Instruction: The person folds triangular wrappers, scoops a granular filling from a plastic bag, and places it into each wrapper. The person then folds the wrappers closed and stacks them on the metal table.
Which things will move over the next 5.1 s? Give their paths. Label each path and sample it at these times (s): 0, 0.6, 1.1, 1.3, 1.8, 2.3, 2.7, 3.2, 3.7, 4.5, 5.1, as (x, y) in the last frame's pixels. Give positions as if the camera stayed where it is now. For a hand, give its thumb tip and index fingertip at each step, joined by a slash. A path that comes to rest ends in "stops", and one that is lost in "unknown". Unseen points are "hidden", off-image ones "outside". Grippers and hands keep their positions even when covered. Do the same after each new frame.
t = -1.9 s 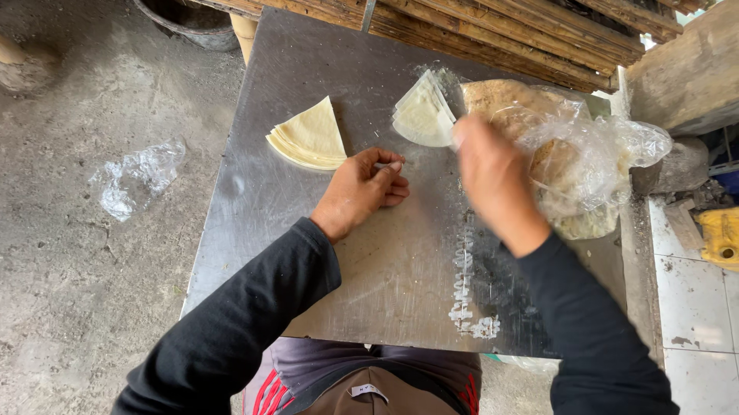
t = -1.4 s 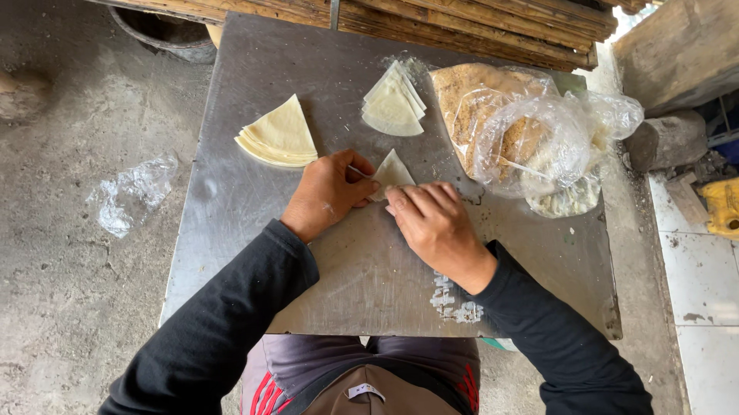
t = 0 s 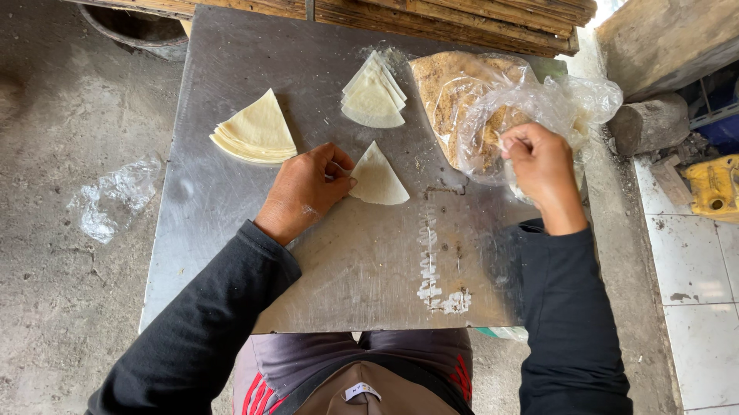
thin triangular wrapper: (376, 180) (376, 180) (376, 180) (376, 180) (376, 180) (376, 194) (370, 190) (367, 187) stops
small white plastic spoon: (502, 145) (418, 190) (396, 197) (400, 196) (537, 158) (501, 166) stops
thin small stick: (339, 167) (342, 179) (351, 181) (354, 183) (352, 178) (344, 185) hidden hidden hidden hidden hidden
left hand: (351, 181)/(347, 166) (354, 193)/(349, 180) (363, 196)/(358, 182) (365, 197)/(361, 183) (362, 189)/(360, 179) (360, 190)/(359, 176) (366, 196)/(363, 183) (364, 200)/(368, 194) (367, 201)/(366, 190) (365, 195)/(363, 187) (369, 201)/(362, 191)
right hand: (508, 143)/(503, 142) (427, 186)/(423, 183) (411, 204)/(401, 194) (418, 208)/(406, 197) (552, 161)/(550, 161) (415, 209)/(406, 197) (400, 202)/(390, 195) (385, 210)/(378, 200) (379, 214)/(379, 198) (385, 198)/(384, 190) (381, 199)/(381, 193)

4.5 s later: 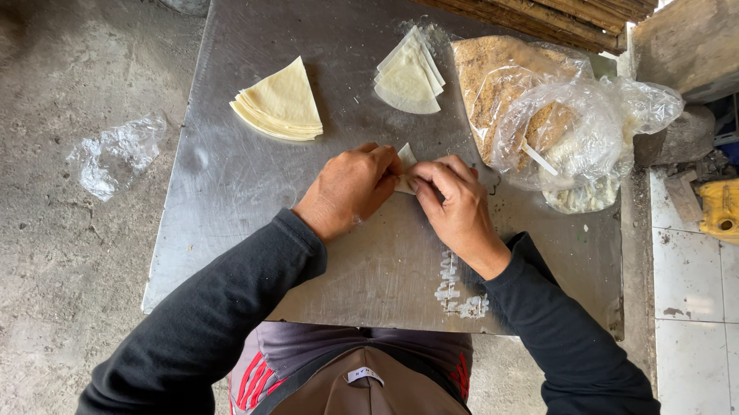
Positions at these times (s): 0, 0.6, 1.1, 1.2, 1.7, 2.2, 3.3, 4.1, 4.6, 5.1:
left hand: (396, 177)/(394, 169) (398, 183)/(392, 172) (402, 171)/(396, 165) (400, 171)/(394, 165) (396, 161)/(390, 156) (389, 158)/(393, 146) (398, 156)/(404, 140) (380, 140)/(384, 128) (360, 122)/(366, 102) (362, 120)/(366, 97)
right hand: (415, 182)/(415, 174) (411, 183)/(412, 176) (409, 180)/(413, 168) (408, 186)/(414, 176) (412, 177)/(414, 169) (420, 166)/(417, 159) (418, 166)/(422, 148) (557, 318)/(560, 318) (714, 349)/(728, 349) (385, 114)/(396, 92)

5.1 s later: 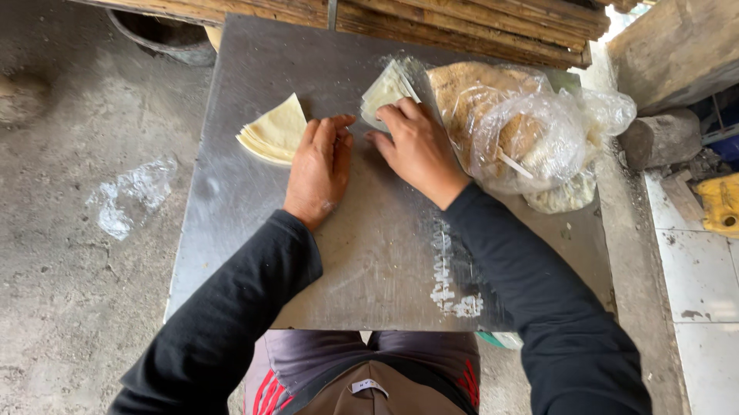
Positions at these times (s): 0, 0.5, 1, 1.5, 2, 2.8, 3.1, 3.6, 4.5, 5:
thin triangular wrapper: (387, 97) (384, 96) (452, 58) (411, 157) (400, 162) (396, 170) stops
small white plastic spoon: (514, 165) (514, 165) (514, 165) (514, 165) (514, 165) (508, 160) (500, 159) (504, 147) (487, 167) (405, 170)
left hand: (347, 139)/(349, 120) (355, 140)/(358, 122) (360, 142)/(363, 126) (373, 155)/(378, 155) (383, 163)/(372, 154) (374, 170)/(364, 165) (375, 167)/(368, 161) (369, 173)/(364, 164) stops
right hand: (368, 133)/(376, 113) (390, 75)/(392, 81) (480, 30)/(470, 33) (419, 159)/(419, 163) (415, 194)/(417, 173) (517, 163)/(527, 159) (498, 165)/(507, 160) (511, 154)/(512, 154) (497, 171)/(493, 164) (419, 176)/(416, 169)

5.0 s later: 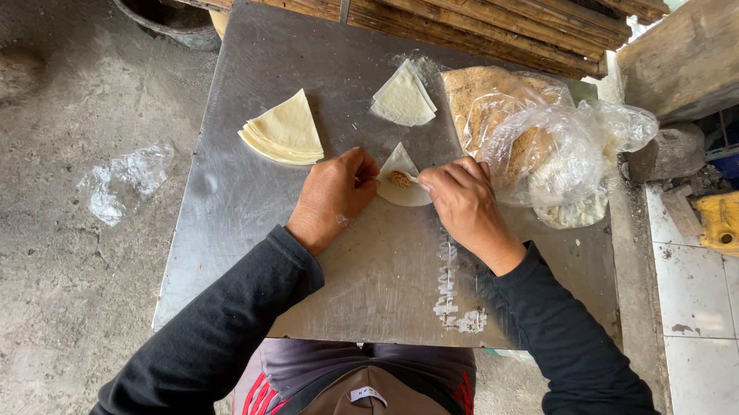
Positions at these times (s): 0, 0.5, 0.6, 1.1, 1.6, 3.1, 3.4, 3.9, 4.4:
small white plastic spoon: (413, 179) (414, 182) (433, 175) (531, 165) (541, 196) stops
left hand: (371, 182)/(370, 170) (373, 181)/(374, 169) (373, 181)/(374, 167) (385, 184)/(384, 170) (388, 186)/(387, 175) (389, 196)/(394, 184) (394, 196)/(392, 183) (396, 198)/(394, 185) (399, 187)/(396, 171)
right hand: (427, 185)/(425, 178) (437, 195)/(430, 189) (443, 187)/(446, 179) (534, 169)/(542, 159) (434, 198)/(427, 188) (407, 212)/(408, 195) (412, 197)/(410, 189) (418, 199)/(413, 192) (420, 191)/(420, 184)

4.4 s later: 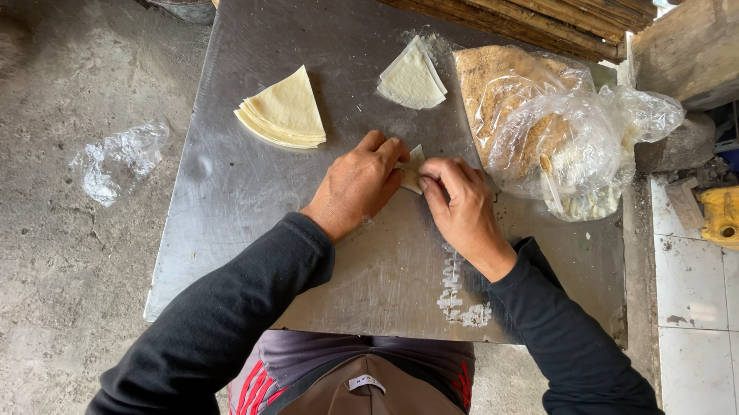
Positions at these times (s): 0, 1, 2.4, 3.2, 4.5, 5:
thin triangular wrapper: (411, 171) (410, 172) (407, 170) (408, 144) (603, 367) hidden
left hand: (402, 174)/(400, 157) (399, 180)/(388, 174) (394, 168)/(389, 163) (383, 137)/(381, 130) (371, 136)/(372, 132) (360, 132)/(362, 125)
right hand: (424, 178)/(424, 172) (416, 189)/(417, 186) (416, 181)/(415, 171) (409, 163)/(414, 121) (611, 373)/(613, 362) (625, 323)/(609, 333)

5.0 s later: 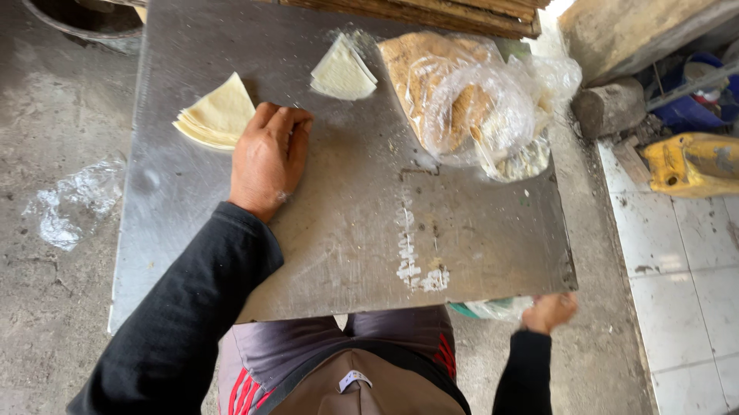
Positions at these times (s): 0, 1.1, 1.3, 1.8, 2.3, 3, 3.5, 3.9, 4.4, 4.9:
thin triangular wrapper: hidden (340, 64) (347, 45) (354, 49) (345, 156) (349, 163) stops
small white plastic spoon: (482, 152) hidden hidden hidden hidden (480, 139) (466, 112) (471, 125) (466, 138) (364, 169)
left hand: (305, 126)/(305, 120) (311, 118)/(311, 105) (311, 117)/(313, 104) (315, 120)/(320, 115) (329, 151)/(322, 141) (329, 161)/(320, 149) (328, 162)/(320, 150) (326, 162)/(318, 150) (329, 172)/(323, 158) (321, 170)/(321, 156)
right hand: (580, 267)/(569, 280) (356, 63)/(360, 67) (359, 27)/(355, 33) (374, 49)/(372, 51) (371, 180)/(363, 165) (483, 150)/(491, 139) (473, 118)/(473, 109) (481, 129)/(478, 125) (481, 147)/(477, 138) (381, 173)/(373, 165)

